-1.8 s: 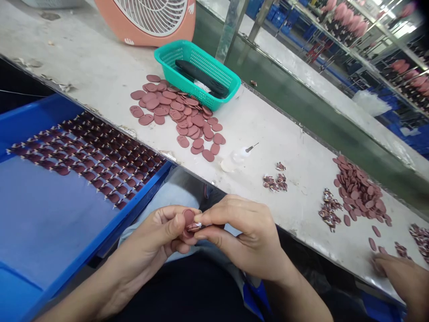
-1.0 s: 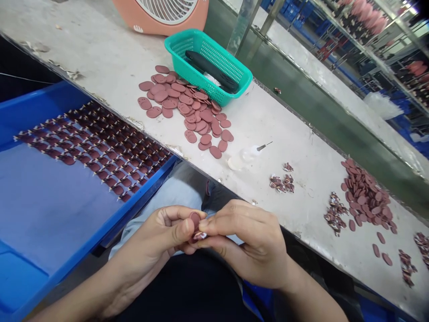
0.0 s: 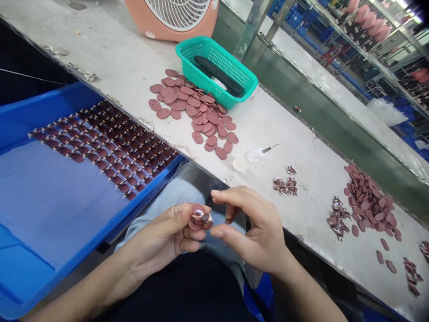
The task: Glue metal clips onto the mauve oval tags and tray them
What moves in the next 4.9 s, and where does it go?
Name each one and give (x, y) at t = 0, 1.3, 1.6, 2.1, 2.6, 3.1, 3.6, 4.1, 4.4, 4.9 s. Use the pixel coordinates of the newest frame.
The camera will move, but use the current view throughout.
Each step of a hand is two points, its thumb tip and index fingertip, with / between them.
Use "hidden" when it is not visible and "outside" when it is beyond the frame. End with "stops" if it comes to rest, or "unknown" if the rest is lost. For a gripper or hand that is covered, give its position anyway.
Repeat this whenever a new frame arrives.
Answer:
mauve oval tag: (196, 216) (75, 167) (56, 159) (61, 156) hidden hidden hidden (87, 160) stops
clear glue bottle with needle tip: (253, 157) (253, 157) (253, 157) (253, 157) (247, 164) (237, 185) (228, 207) (266, 217) (282, 240) (262, 251)
mauve oval tag: hidden hidden hidden hidden (161, 123) (197, 215) (190, 231) (172, 203) (179, 213) (183, 212)
left hand: (196, 207)/(204, 212) (105, 168)/(98, 172) (82, 167)/(73, 163) (82, 158)/(75, 160) (169, 147)/(167, 124) (196, 214)/(191, 211) (205, 253)/(199, 215) (162, 203)/(179, 188) (169, 215)/(184, 200) (179, 215)/(188, 199)
right hand: (208, 235)/(210, 199) (158, 211)/(153, 205) (187, 203)/(180, 200) (203, 200)/(197, 195) (235, 170)/(251, 165) (233, 203)/(224, 193) (200, 214)/(214, 200) (248, 224)/(259, 195) (286, 250)/(261, 214) (257, 274)/(247, 224)

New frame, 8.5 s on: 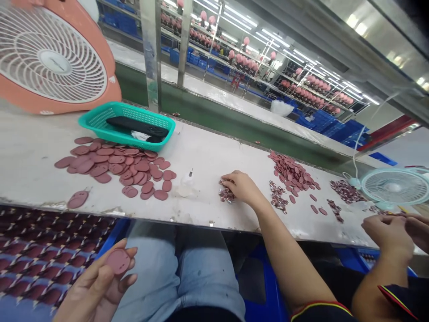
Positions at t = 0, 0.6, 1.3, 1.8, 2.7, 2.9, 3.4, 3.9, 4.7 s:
mauve oval tag: hidden (142, 275) (143, 279) (141, 278) (125, 285) (130, 281) (131, 290) (136, 286) (123, 283)
small metal clip: hidden (174, 242) (149, 276) (150, 278) (131, 310) (137, 295) (139, 299) (144, 286) (128, 282)
right hand: (220, 182)/(221, 179) (179, 244)/(174, 234) (153, 280)/(147, 276) (155, 280)/(147, 278) (144, 291)/(128, 299) (146, 286)/(134, 290) (146, 298)/(136, 302) (140, 312)/(129, 282) (129, 287)/(120, 285)

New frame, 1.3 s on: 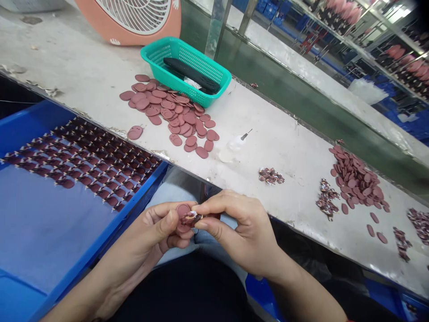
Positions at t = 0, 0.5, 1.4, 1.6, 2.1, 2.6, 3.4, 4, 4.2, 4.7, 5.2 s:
mauve oval tag: (184, 217) (183, 216) (180, 224) (179, 216) (178, 219) (179, 218) (171, 213) (172, 207) (171, 207) (170, 211) (175, 193)
small metal clip: (192, 217) (191, 219) (177, 239) (179, 228) (180, 232) (182, 223) (170, 214) (173, 208) (172, 208) (170, 212) (166, 202)
left hand: (184, 208)/(196, 212) (182, 208)/(193, 211) (171, 220)/(184, 211) (174, 210)/(185, 215) (176, 218)/(187, 214) (174, 216)/(183, 216) (168, 211)/(169, 213) (174, 201)/(169, 207) (170, 203)/(167, 207) (173, 206)/(171, 206) (147, 197)/(168, 194)
right hand: (195, 222)/(191, 217) (196, 223)/(190, 218) (188, 229)/(176, 229) (187, 225)/(179, 224) (186, 234)/(179, 234) (180, 243)/(174, 215) (172, 219)/(164, 213) (173, 211)/(169, 211) (172, 211)/(167, 210) (170, 214)/(167, 216) (174, 204)/(169, 198)

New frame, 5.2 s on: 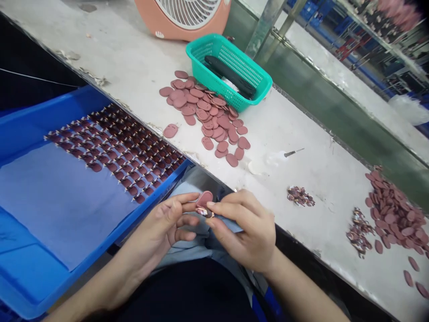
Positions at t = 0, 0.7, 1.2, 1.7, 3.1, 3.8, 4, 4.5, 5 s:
clear glue bottle with needle tip: (275, 158) (275, 158) (275, 158) (275, 158) (275, 158) (257, 175) (240, 203) (256, 213) (272, 243)
mauve oval tag: (205, 199) (133, 193) (94, 177) (96, 175) (102, 172) stops
small metal clip: (204, 212) (128, 190) hidden hidden hidden hidden hidden hidden hidden
mauve oval tag: (170, 131) (170, 131) (170, 131) (170, 131) (170, 131) (198, 190) (203, 195) (215, 207) (223, 231)
left hand: (186, 204)/(197, 199) (134, 187)/(133, 191) (98, 178)/(92, 175) (101, 177)/(94, 173) (74, 147)/(66, 144) (174, 185)/(195, 189) unknown
right hand: (211, 215)/(207, 209) (167, 216)/(164, 209) (202, 217)/(195, 214) (209, 214)/(203, 212) (247, 202)/(252, 198) (244, 172)/(240, 173) (225, 224)/(218, 196) (254, 222)/(260, 199) unknown

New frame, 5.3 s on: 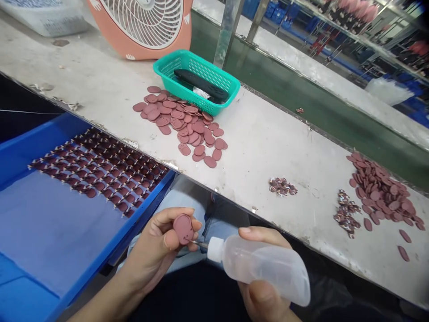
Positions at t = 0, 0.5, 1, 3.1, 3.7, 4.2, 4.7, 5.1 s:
clear glue bottle with needle tip: (263, 267) (257, 262) (258, 261) (246, 160) stops
mauve oval tag: (184, 229) (184, 229) (183, 229) hidden hidden (189, 220) (184, 261) (189, 261)
small metal clip: hidden hidden hidden hidden (242, 59) (279, 132) (200, 248) (202, 252)
right hand: (260, 288)/(247, 234) (250, 283)/(240, 234) (250, 278)/(241, 232) (249, 79)/(250, 76) (237, 55)/(239, 55) (286, 124)/(286, 120) (193, 269)/(193, 254) (199, 264)/(193, 259)

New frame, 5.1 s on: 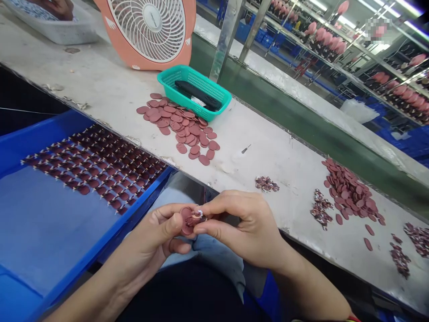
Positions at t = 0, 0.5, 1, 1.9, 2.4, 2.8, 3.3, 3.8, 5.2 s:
clear glue bottle with needle tip: (235, 157) (235, 157) (235, 157) (235, 157) (235, 157) (235, 157) (235, 157) (235, 157) (213, 179)
mauve oval tag: (187, 221) (184, 218) (179, 224) (173, 221) (170, 220) (165, 217) (145, 198) (65, 205) (83, 181)
small metal clip: (196, 217) (192, 219) (188, 241) (182, 237) (177, 231) (172, 221) (148, 208) (76, 201) hidden
left hand: (186, 214)/(196, 213) (185, 211)/(195, 212) (179, 230)/(189, 219) (174, 225)/(185, 214) (169, 221)/(185, 215) (164, 210)/(181, 215) (134, 211)/(134, 208) (87, 201)/(81, 205) (171, 187)/(176, 191)
right hand: (194, 227)/(190, 221) (189, 226)/(184, 223) (187, 244)/(185, 235) (182, 241)/(182, 233) (170, 255)/(173, 219) (171, 231)/(171, 211) (154, 212)/(150, 205) (124, 224)/(119, 214) (202, 176)/(207, 176)

